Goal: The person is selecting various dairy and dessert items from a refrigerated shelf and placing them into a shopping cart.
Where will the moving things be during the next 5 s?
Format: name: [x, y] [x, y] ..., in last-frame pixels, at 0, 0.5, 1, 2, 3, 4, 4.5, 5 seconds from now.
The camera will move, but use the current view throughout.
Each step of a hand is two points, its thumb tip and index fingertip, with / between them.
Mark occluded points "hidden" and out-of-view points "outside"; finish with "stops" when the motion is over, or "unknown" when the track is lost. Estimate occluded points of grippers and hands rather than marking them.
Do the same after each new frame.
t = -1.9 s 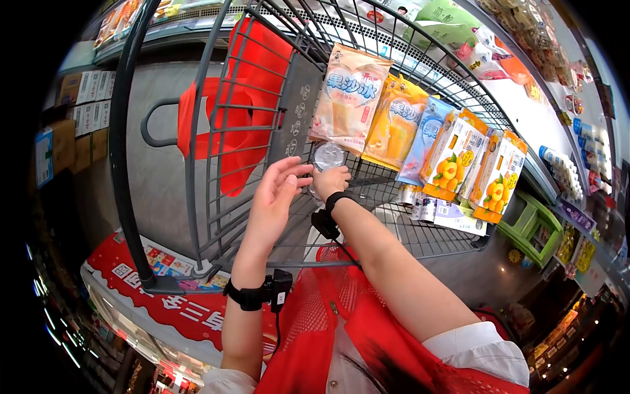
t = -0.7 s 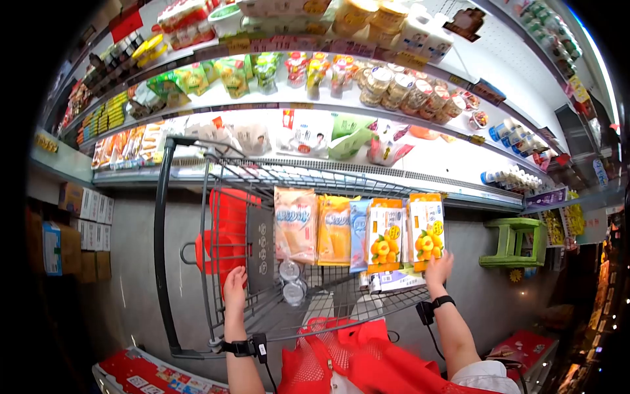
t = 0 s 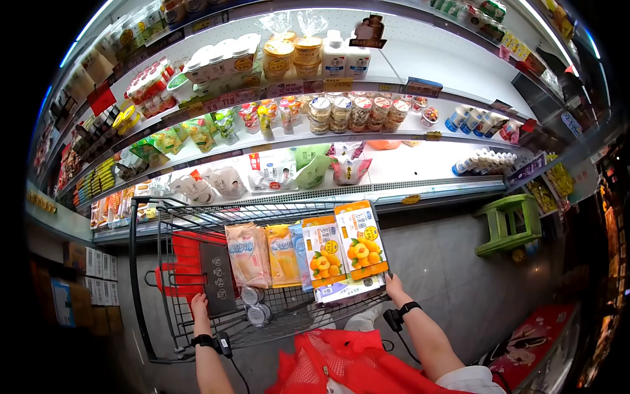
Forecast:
gray wire shopping cart: [268, 278] [251, 273] [235, 274] stops
white yogurt bottle with blue label: [357, 59] [357, 59] [357, 59] [350, 74] [379, 201] [267, 291] [258, 294] [256, 294]
left hand: [199, 293]/[200, 291] [249, 284]/[247, 278] [263, 271]/[260, 264] [345, 201]/[341, 195] [400, 214]/[381, 190] [214, 304]/[215, 297] [186, 303]/[191, 299] [190, 296]/[195, 292]
right hand: [385, 272]/[388, 275] [366, 267]/[371, 267] [391, 189]/[394, 184] [373, 52]/[380, 43] [415, 151]/[401, 154] [258, 294]/[270, 287] [244, 295]/[256, 290] [250, 291]/[256, 292]

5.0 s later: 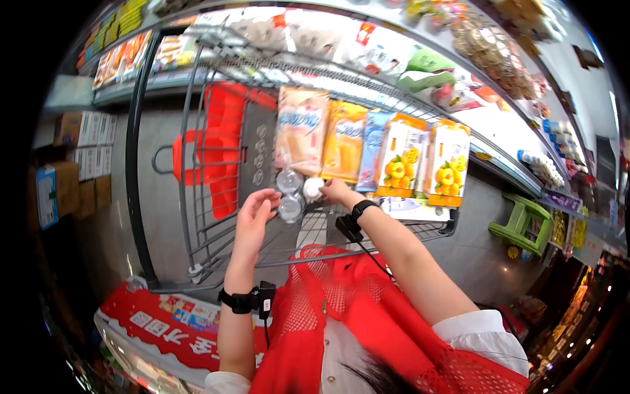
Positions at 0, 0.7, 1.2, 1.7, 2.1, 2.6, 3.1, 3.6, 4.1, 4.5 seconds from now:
white yogurt bottle with blue label: [539, 28] [539, 28] [539, 28] [534, 28] [549, 40] [552, 123] [509, 240] [417, 333] [387, 296] [350, 205]
left hand: [267, 197]/[274, 189] [520, 202]/[517, 195] [568, 135]/[563, 121] [554, 31]/[555, 17] [567, 51]/[569, 41] [577, 125]/[568, 114] [538, 270]/[521, 258] [451, 355]/[425, 350] [391, 325]/[376, 301] [312, 262]/[293, 237]
right hand: [318, 187]/[323, 189] [514, 246]/[507, 244] [538, 240]/[532, 238] [542, 195]/[537, 195] [551, 167]/[546, 167] [566, 146]/[564, 134] [534, 262]/[526, 235] [458, 348]/[439, 336] [413, 317]/[397, 296] [353, 214]/[368, 196]

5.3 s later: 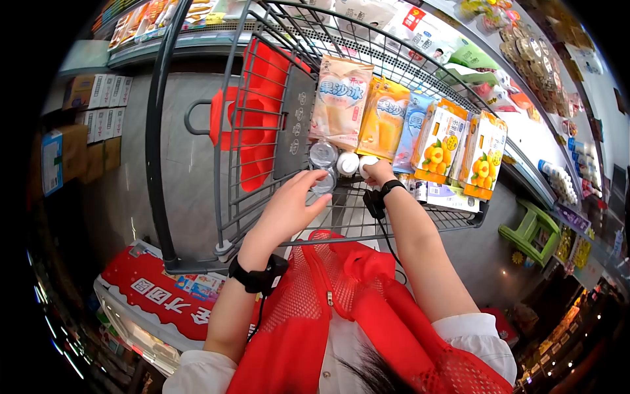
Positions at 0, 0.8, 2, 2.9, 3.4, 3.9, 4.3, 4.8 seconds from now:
gray wire shopping cart: [325, 138] [325, 138] [325, 138] [367, 137] [349, 130] stops
white yogurt bottle with blue label: [348, 164] [355, 167] [351, 188] stops
white yogurt bottle with blue label: [368, 166] [369, 164] [355, 169] stops
left hand: [327, 195]/[326, 171] [349, 175]/[356, 162] [358, 159]/[356, 148] [430, 245]/[426, 233] [476, 237]/[468, 223] [583, 169]/[582, 153] unknown
right hand: [364, 165]/[372, 166] [371, 168]/[379, 158] [425, 165]/[424, 162] [445, 320]/[438, 322] [522, 287]/[522, 281] [496, 281]/[491, 282] [511, 258]/[508, 261] unknown

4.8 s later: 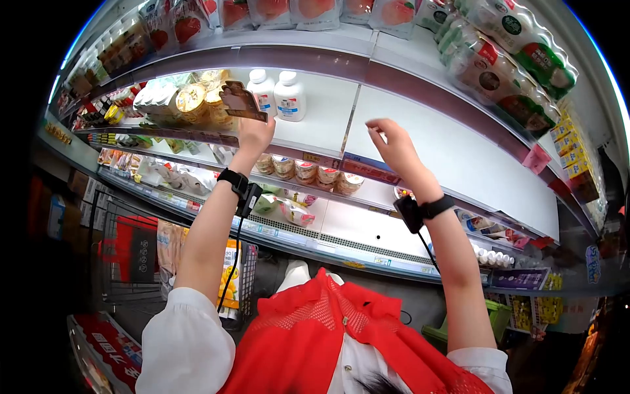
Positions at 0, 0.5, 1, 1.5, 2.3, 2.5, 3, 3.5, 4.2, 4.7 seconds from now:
white yogurt bottle with blue label: [289, 98] [288, 101] [301, 105] [335, 158] [354, 291] [296, 317] [176, 343] [157, 298] [187, 283] [188, 283]
white yogurt bottle with blue label: [261, 95] [267, 97] [277, 99] [286, 164] [246, 320] [206, 348] [165, 387] [143, 361] [128, 297] [139, 293]
left hand: [271, 113]/[254, 89] [263, 81]/[259, 76] [288, 98]/[282, 87] [294, 168]/[285, 153] [237, 313]/[229, 306] [207, 349]/[196, 348] [169, 390]/[160, 387] [142, 365]/[135, 361] [126, 302]/[120, 295] [138, 296]/[136, 288]
right hand: [358, 116]/[359, 109] [278, 80]/[286, 72] [291, 95]/[301, 88] [329, 157]/[344, 138] [354, 279]/[358, 270] [282, 314]/[286, 300] [169, 343]/[167, 334] [152, 296]/[150, 289] [187, 285]/[185, 280] [134, 299]/[133, 285]

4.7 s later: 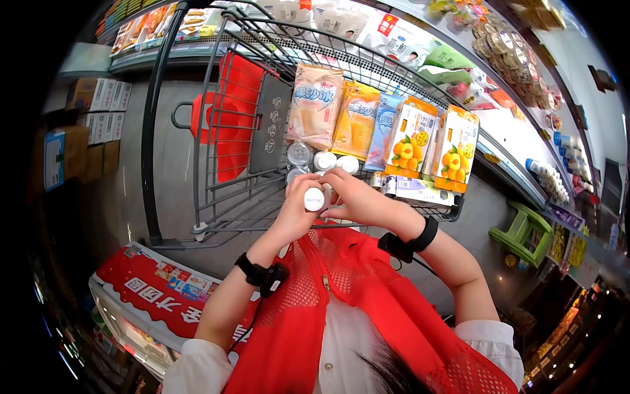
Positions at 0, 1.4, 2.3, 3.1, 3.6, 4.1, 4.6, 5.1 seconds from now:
gray wire shopping cart: [305, 138] [305, 138] [305, 138] [319, 125] [322, 122] [329, 121] [306, 130] [306, 130]
white yogurt bottle with blue label: [317, 197] [339, 186] [342, 182] stops
left hand: [321, 205]/[322, 187] [272, 201]/[275, 177] [279, 201]/[282, 180] [252, 197]/[248, 176] [277, 201]/[270, 184] [430, 228]/[429, 209] [516, 141]/[514, 120] unknown
right hand: [328, 213]/[321, 181] [348, 195]/[343, 183] [344, 181]/[345, 178] [352, 224]/[354, 214] [411, 232]/[413, 216] [490, 274]/[488, 270] [558, 191]/[557, 180] [553, 146]/[553, 132]

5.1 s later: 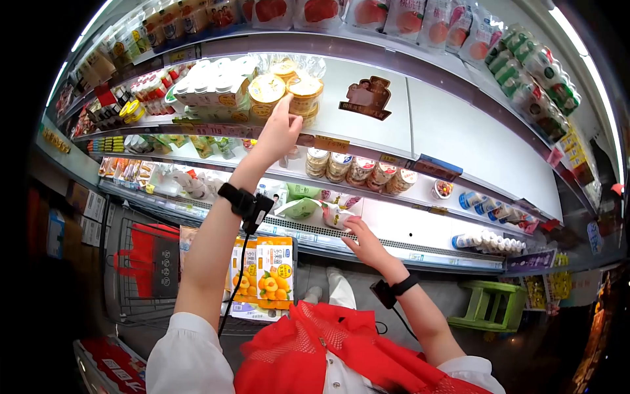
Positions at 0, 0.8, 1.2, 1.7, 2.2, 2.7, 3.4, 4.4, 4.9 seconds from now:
bagged pack of yellow yogurt tubs: [304, 98] [316, 96] [319, 192] [283, 314] [222, 362] [187, 326] [187, 299] [173, 298] [177, 307]
left hand: [301, 115]/[291, 94] [315, 75]/[320, 82] [301, 178]/[306, 185] [271, 332]/[267, 315] [223, 385]/[211, 367] [187, 344]/[181, 329] [134, 313]/[134, 300] [131, 297]/[133, 286] [144, 309]/[149, 299]
right hand: [344, 238]/[345, 222] [397, 218]/[395, 210] [363, 229]/[369, 196] [278, 336]/[275, 291] [216, 360]/[212, 351] [181, 319]/[184, 314] [181, 295]/[193, 293] [181, 288]/[191, 290] [262, 343]/[269, 340]

